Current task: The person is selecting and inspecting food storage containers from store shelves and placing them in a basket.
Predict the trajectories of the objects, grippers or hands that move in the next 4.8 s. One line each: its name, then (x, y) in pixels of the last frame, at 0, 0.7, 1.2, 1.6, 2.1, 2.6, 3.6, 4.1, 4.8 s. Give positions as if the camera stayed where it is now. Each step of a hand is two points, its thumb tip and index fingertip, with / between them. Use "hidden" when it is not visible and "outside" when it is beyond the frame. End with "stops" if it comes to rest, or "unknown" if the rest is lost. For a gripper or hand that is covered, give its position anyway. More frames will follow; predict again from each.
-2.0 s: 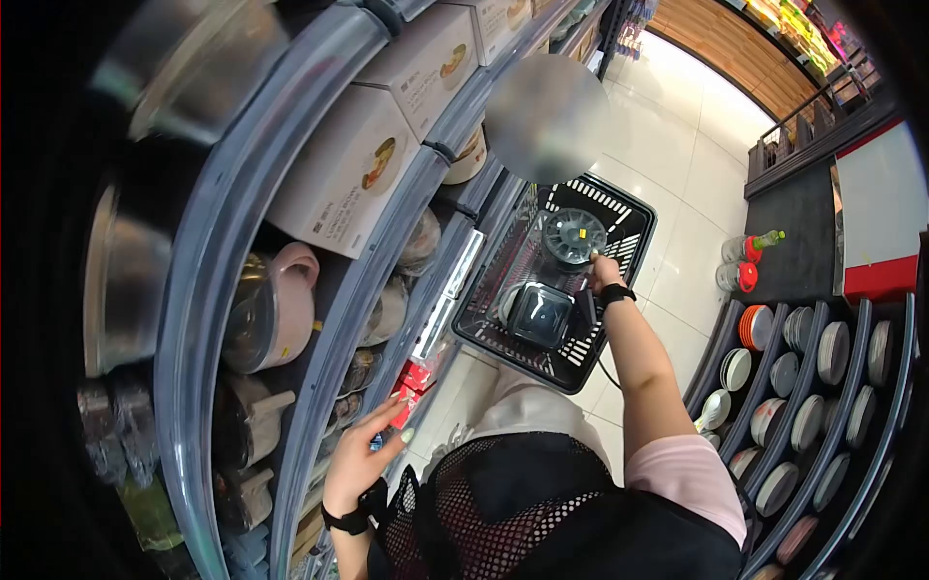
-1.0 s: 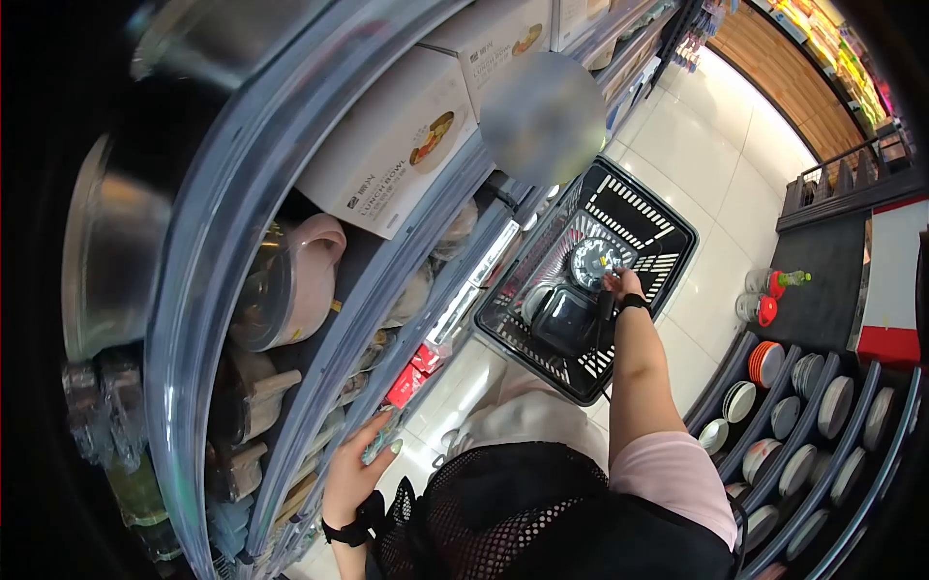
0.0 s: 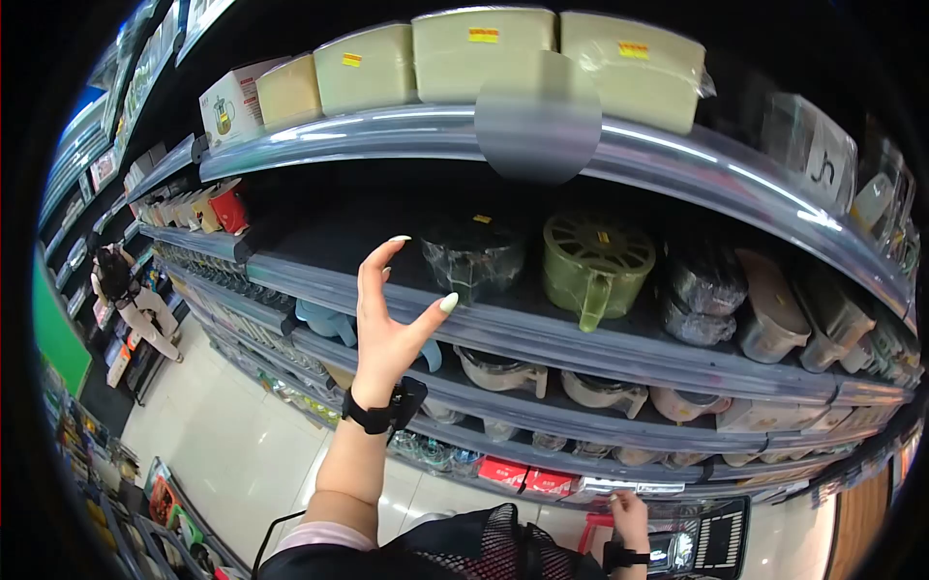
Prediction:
dark green round shrink-wrapped container: (475, 257) (437, 238) (536, 395) (608, 446) (634, 484) (633, 482) (611, 452) (629, 465) (618, 506)
left hand: (449, 295)/(402, 240) (453, 308)/(395, 252) (491, 435)/(489, 398) (539, 452)/(557, 368) (619, 452)/(629, 419) (615, 465)/(636, 414) (578, 443)/(596, 391) (566, 525)/(607, 406) (602, 480)/(631, 424)
right hand: (614, 494)/(615, 491) (557, 458)/(559, 450) (540, 473)/(586, 404) (642, 494)/(652, 453) (672, 516)/(653, 498) (677, 512)/(654, 491) (594, 522)/(635, 498) (603, 513)/(624, 483) (656, 533)/(689, 494)

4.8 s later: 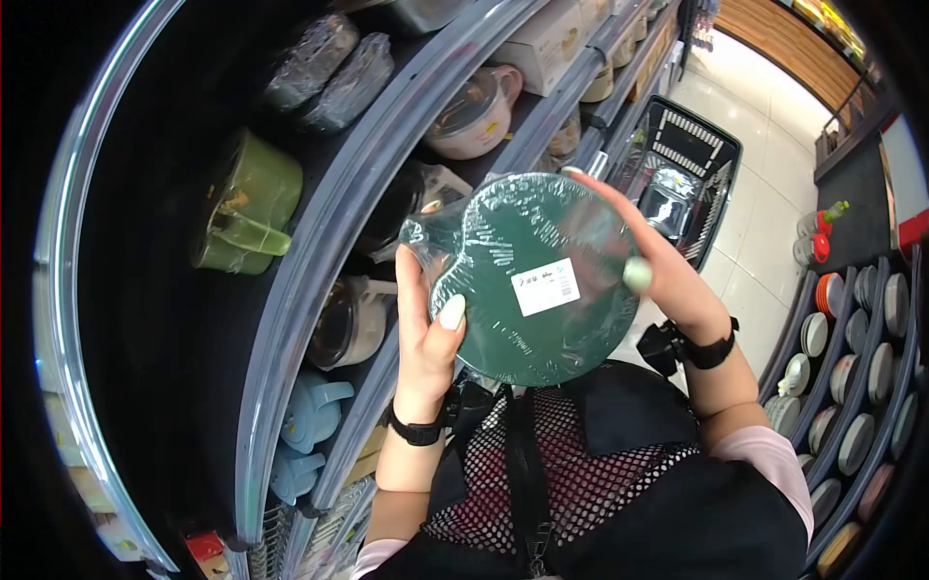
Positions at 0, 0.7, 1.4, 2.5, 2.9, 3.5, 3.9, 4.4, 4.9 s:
dark green round shrink-wrapped container: (534, 278) (507, 303) (504, 306) (544, 235) (591, 224) (599, 171) (602, 155) (619, 115) (678, 130)
left hand: (464, 305)/(428, 219) (393, 326)/(391, 229) (393, 332)/(382, 238) (451, 238)/(469, 216) (544, 266)/(481, 183) (561, 204)/(502, 134) (516, 151)/(541, 168) (622, 137)/(593, 127) (641, 171)/(615, 135)
right hand: (602, 247)/(574, 168) (584, 345)/(563, 203) (582, 346)/(557, 211) (606, 282)/(575, 272) (635, 241)/(667, 173) (628, 183)/(644, 126) (654, 158)/(641, 106) (681, 152)/(656, 153) (695, 132)/(692, 133)

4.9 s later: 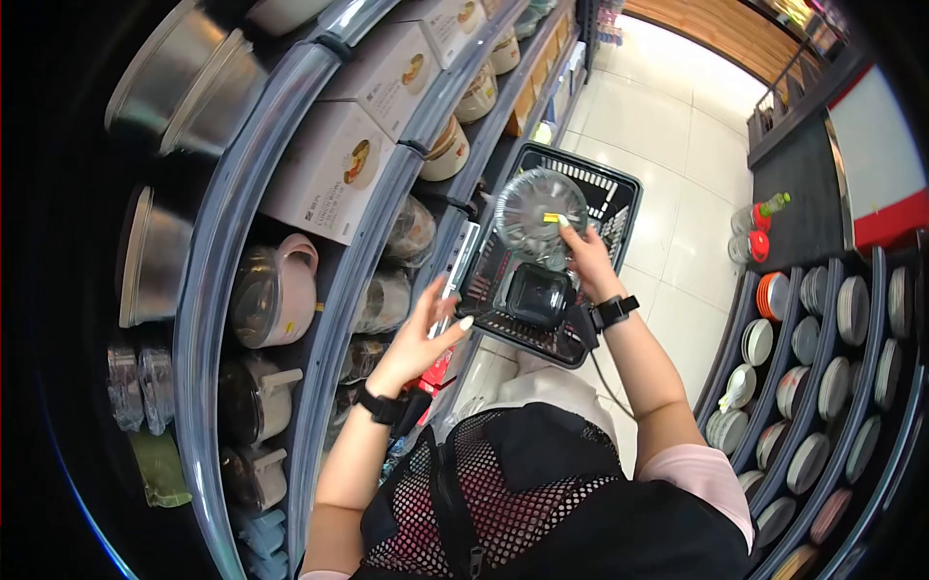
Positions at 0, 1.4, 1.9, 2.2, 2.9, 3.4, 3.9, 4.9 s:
dark green round shrink-wrapped container: (541, 215) (552, 246) stops
light green round container with handle: (160, 467) (160, 467) (160, 467) (151, 469) (247, 473) (296, 484) (317, 496) (358, 493)
left hand: (464, 327)/(439, 273) (261, 499)/(238, 476) (180, 498)/(138, 496) (179, 500)/(144, 500) (278, 529)/(271, 558) (284, 537)/(232, 467) (295, 561)/(236, 471) (341, 541)/(328, 460)
right hand: (560, 221)/(563, 212) (495, 275)/(499, 280) (382, 404)/(375, 386) (379, 422)/(371, 402) (297, 535)/(274, 455) (344, 548)/(311, 448) (369, 560)/(357, 443) outside/(423, 501)

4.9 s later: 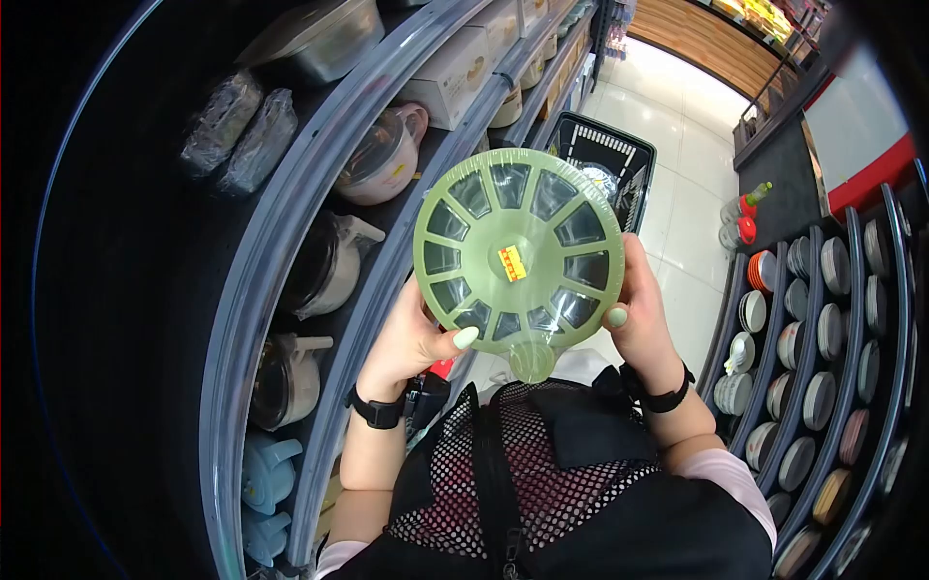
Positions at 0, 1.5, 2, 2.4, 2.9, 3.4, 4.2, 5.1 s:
light green round container with handle: (518, 254) (580, 164) (589, 170) (591, 168) stops
left hand: (484, 331)/(463, 247) (516, 248)/(499, 226) (494, 253)/(477, 243) (493, 254)/(475, 243) (471, 299)/(463, 275) (419, 393)/(412, 367) (401, 467)/(391, 442) (498, 380)/(493, 354)
right hand: (603, 307)/(594, 245) (607, 155)/(600, 165) (602, 172)/(597, 188) (603, 170)/(608, 184) (539, 122)/(538, 108) (217, 177)/(202, 63) (256, 118)/(264, 34) (658, 218)/(660, 207)

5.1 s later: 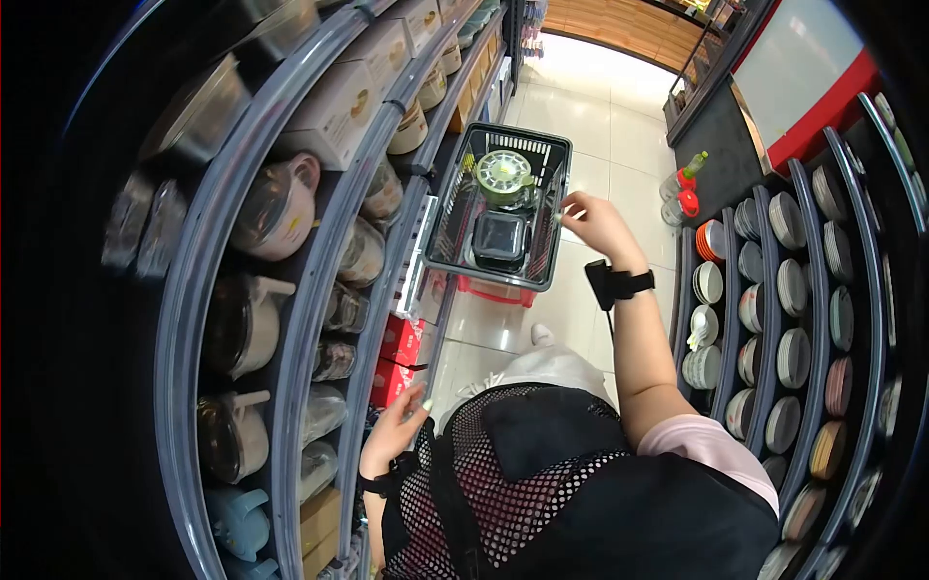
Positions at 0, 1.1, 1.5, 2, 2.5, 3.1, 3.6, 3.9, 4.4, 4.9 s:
dark green round shrink-wrapped container: (520, 200) (520, 200) (520, 200) (520, 200) (520, 200) (520, 200) (512, 185) (508, 186) (518, 188) (567, 159)
light green round container with handle: (504, 175) (504, 175) (504, 175) (502, 168) (501, 175) (513, 203) (504, 277) (540, 295) (564, 294) (530, 306)
left hand: (426, 408)/(420, 383) (533, 234)/(515, 220) (501, 285)/(482, 279) (556, 234)/(536, 245) (561, 248)/(539, 257) (521, 216)/(484, 237) (518, 269)/(490, 305) (555, 286)/(528, 325) (576, 291)/(553, 334) (551, 329)/(517, 356)
right hand: (561, 216)/(564, 204) (590, 237)/(588, 222) (553, 212)/(542, 189) (526, 180)/(494, 144) (520, 194)/(484, 160) (558, 197)/(509, 159) (528, 186)/(510, 156) (517, 201)/(494, 165) (519, 204)/(495, 174) (570, 249)/(505, 225)

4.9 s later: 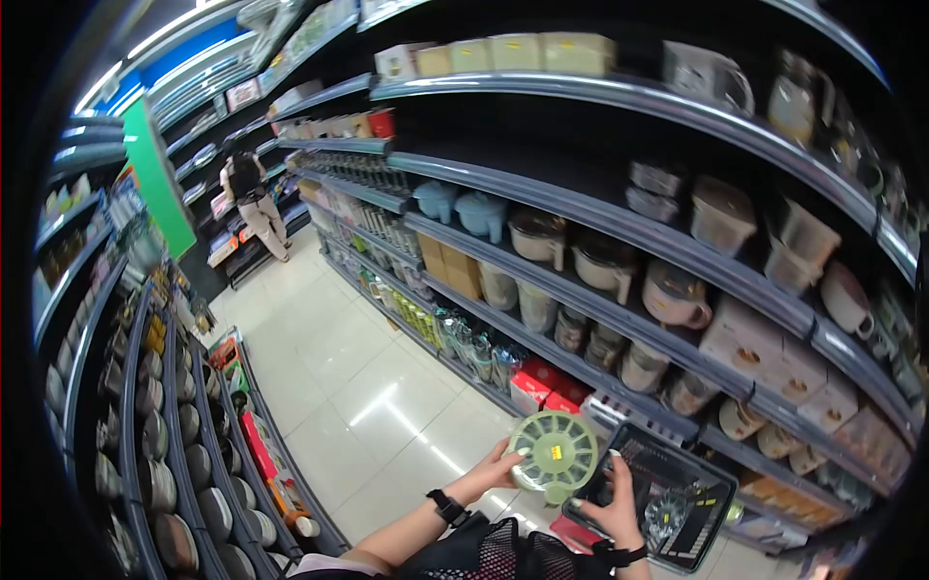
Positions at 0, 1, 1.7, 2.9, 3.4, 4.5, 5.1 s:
light green round container with handle: (553, 454) (350, 363) (372, 272) (410, 134) (414, 136) stops
left hand: (529, 449)/(519, 431) (318, 365)/(351, 374) (343, 275)/(366, 288) (325, 253)/(338, 260) (331, 252)/(342, 259) (397, 309)/(403, 323) (425, 409)/(432, 421)
right hand: (586, 498)/(622, 451) (359, 393)/(332, 355) (367, 287)/(355, 262) (397, 145)/(391, 122) (402, 141)/(398, 128) (403, 359)/(406, 357) (421, 507)/(425, 500)

